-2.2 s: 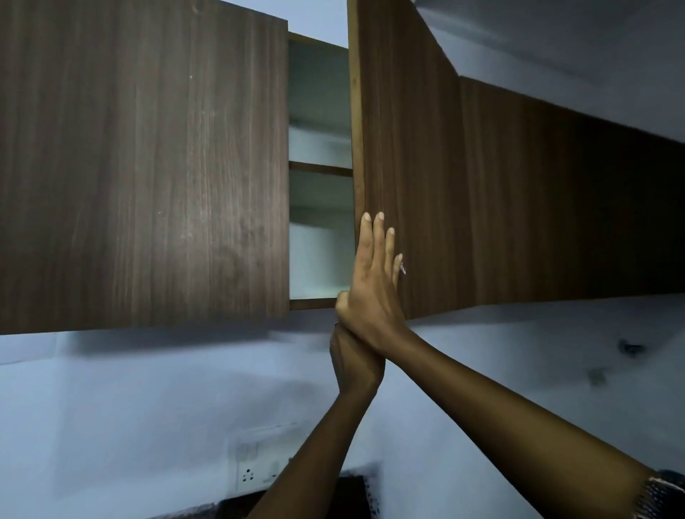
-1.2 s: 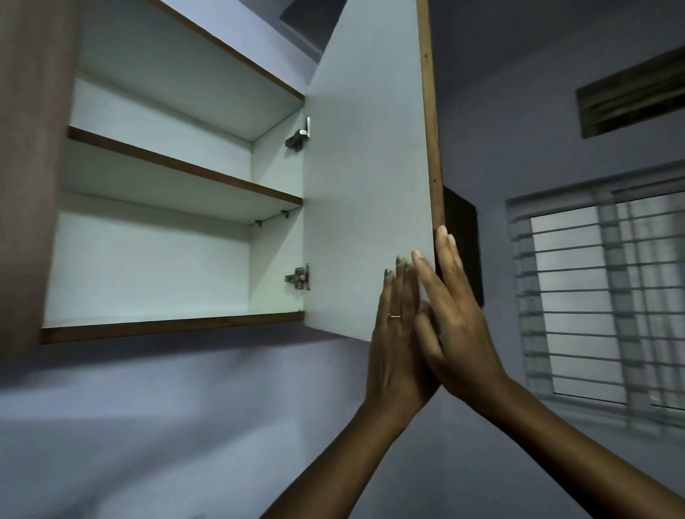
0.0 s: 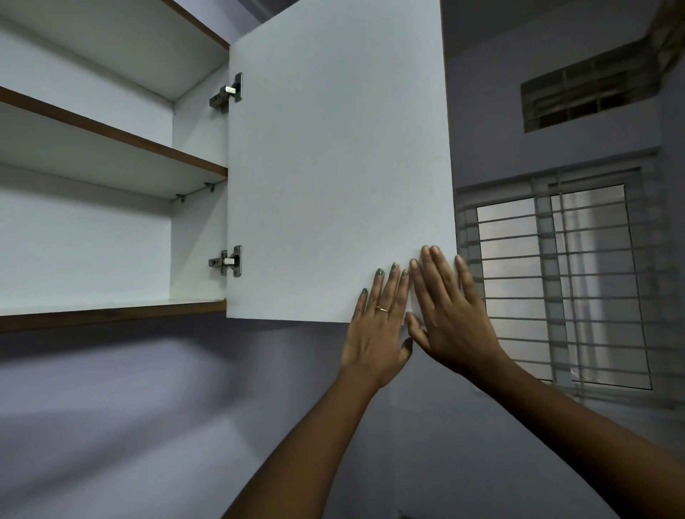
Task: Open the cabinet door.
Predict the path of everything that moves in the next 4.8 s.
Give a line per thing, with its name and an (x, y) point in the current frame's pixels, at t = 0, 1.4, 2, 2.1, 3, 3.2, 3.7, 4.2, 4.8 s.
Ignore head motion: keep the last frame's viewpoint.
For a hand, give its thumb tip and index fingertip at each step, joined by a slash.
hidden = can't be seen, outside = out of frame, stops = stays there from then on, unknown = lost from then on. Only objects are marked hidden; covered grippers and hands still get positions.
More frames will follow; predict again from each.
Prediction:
right-hinged wooden cabinet door: (337, 166) (226, 171) stops
left hand: (415, 327)/(403, 272) outside outside outside unknown
right hand: (411, 308)/(423, 262) outside outside outside unknown

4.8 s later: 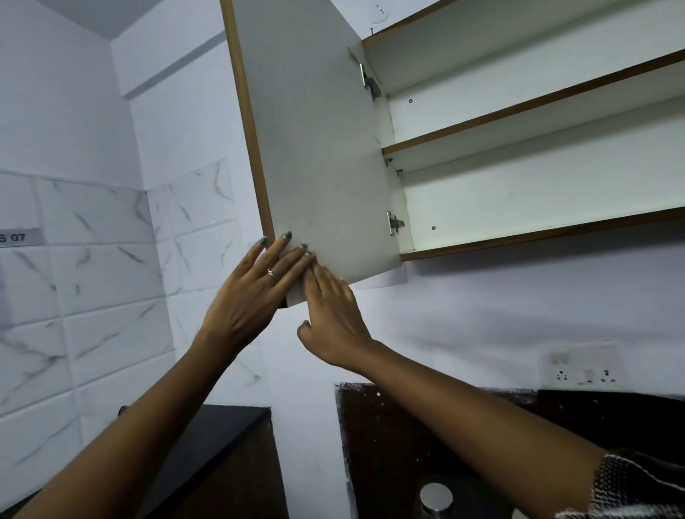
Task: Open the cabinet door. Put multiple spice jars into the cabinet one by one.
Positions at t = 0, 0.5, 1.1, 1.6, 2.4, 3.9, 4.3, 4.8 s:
left-hinged wooden cabinet door: (316, 144) (393, 251) stops
left hand: (276, 267)/(296, 251) (343, 281)/(368, 265) (616, 391)/(634, 360) outside outside outside (667, 447)/outside (643, 422)/(663, 424)
right hand: (304, 317)/(304, 258) (380, 307)/(370, 281) (659, 410)/(636, 381) outside outside outside outside outside

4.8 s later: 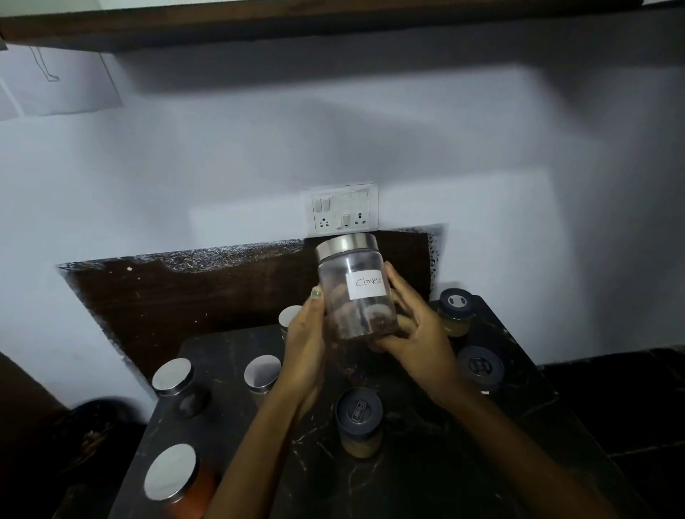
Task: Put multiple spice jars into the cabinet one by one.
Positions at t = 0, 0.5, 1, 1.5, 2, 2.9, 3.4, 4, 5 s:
steel-lidded cloves jar: (355, 288) (368, 268) (327, 214) outside outside outside stops
grey-lidded garam masala jar: (360, 422) (360, 422) (360, 422) (360, 422) (360, 422) (360, 422) (360, 422) (360, 422) (351, 396)
left hand: (324, 287)/(349, 281) (339, 289)/(334, 254) (294, 246)/(290, 201) outside outside outside (100, 99)/(68, 50) (286, 315)/(283, 281) (351, 411)/(345, 368)
right hand: (363, 337)/(387, 263) (369, 308)/(409, 244) (323, 267)/(368, 181) (59, 37)/outside outside outside (129, 104)/(110, 45) (316, 289)/(313, 261) (352, 422)/(361, 387)

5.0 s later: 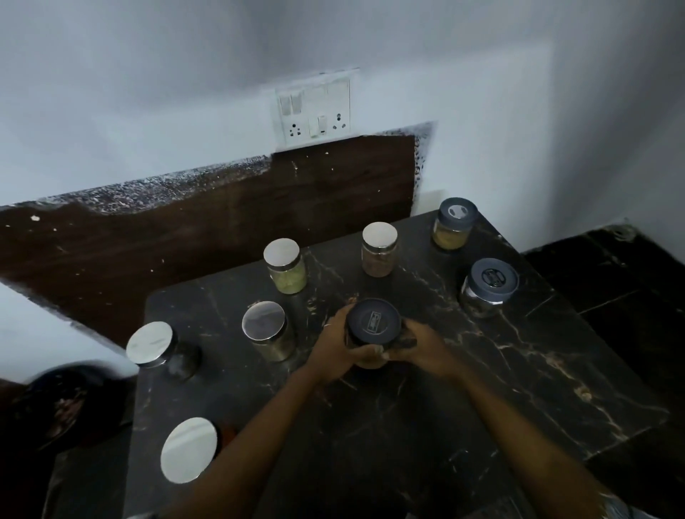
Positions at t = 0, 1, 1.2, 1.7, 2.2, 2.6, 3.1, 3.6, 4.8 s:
grey-lidded garam masala jar: (374, 332) outside outside outside outside outside outside outside outside
left hand: (380, 349)/(362, 304) outside outside outside outside outside outside unknown
right hand: (383, 359)/(382, 321) outside outside outside outside unknown

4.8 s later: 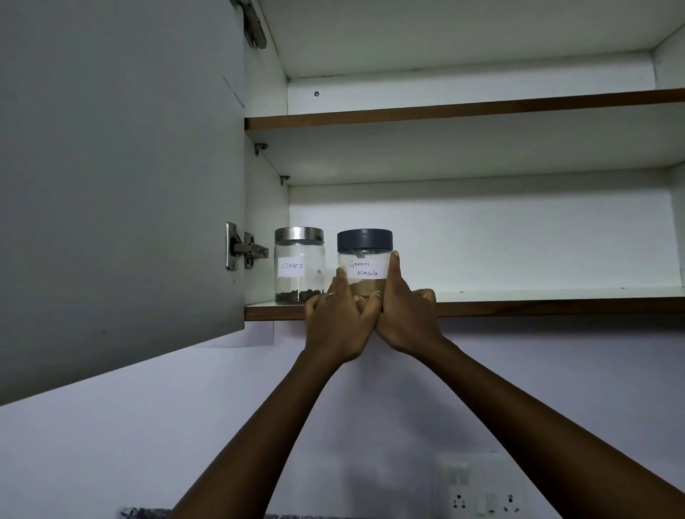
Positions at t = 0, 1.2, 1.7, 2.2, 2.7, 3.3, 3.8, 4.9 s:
grey-lidded black pepper jar: hidden outside outside outside outside (588, 428) (506, 355) (499, 340)
left hand: (370, 287)/(338, 259) (475, 498)/(475, 464) outside outside outside (578, 432)/(530, 397) (470, 349)/(505, 358) (444, 330)/(475, 332)
right hand: (360, 297)/(395, 245) outside outside outside outside (599, 447)/(569, 384) (525, 381)/(508, 328) (518, 394)/(543, 319)

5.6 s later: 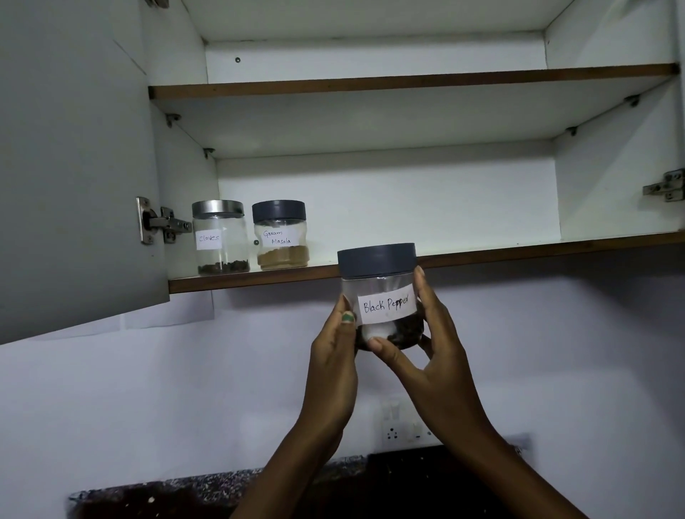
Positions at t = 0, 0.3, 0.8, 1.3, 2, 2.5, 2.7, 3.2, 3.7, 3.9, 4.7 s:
grey-lidded black pepper jar: (380, 297) (392, 263) (348, 227) (336, 230) stops
grey-lidded jar of yellow-brown powder: outside outside outside outside outside outside outside outside outside outside (510, 439)
left hand: (348, 309)/(358, 282) (363, 292)/(352, 257) (341, 267)/(320, 233) (341, 276)/(316, 235) (342, 293)/(332, 257) (448, 428)/(461, 423) (502, 508)/(514, 503) outside outside outside (525, 419)/(484, 403)
right hand: (372, 339)/(419, 270) (375, 304)/(427, 245) (342, 254)/(372, 207) (343, 273)/(362, 228) (367, 296)/(368, 259) (519, 399)/(498, 384) (579, 468)/(560, 456) outside outside outside (539, 428)/(528, 417)

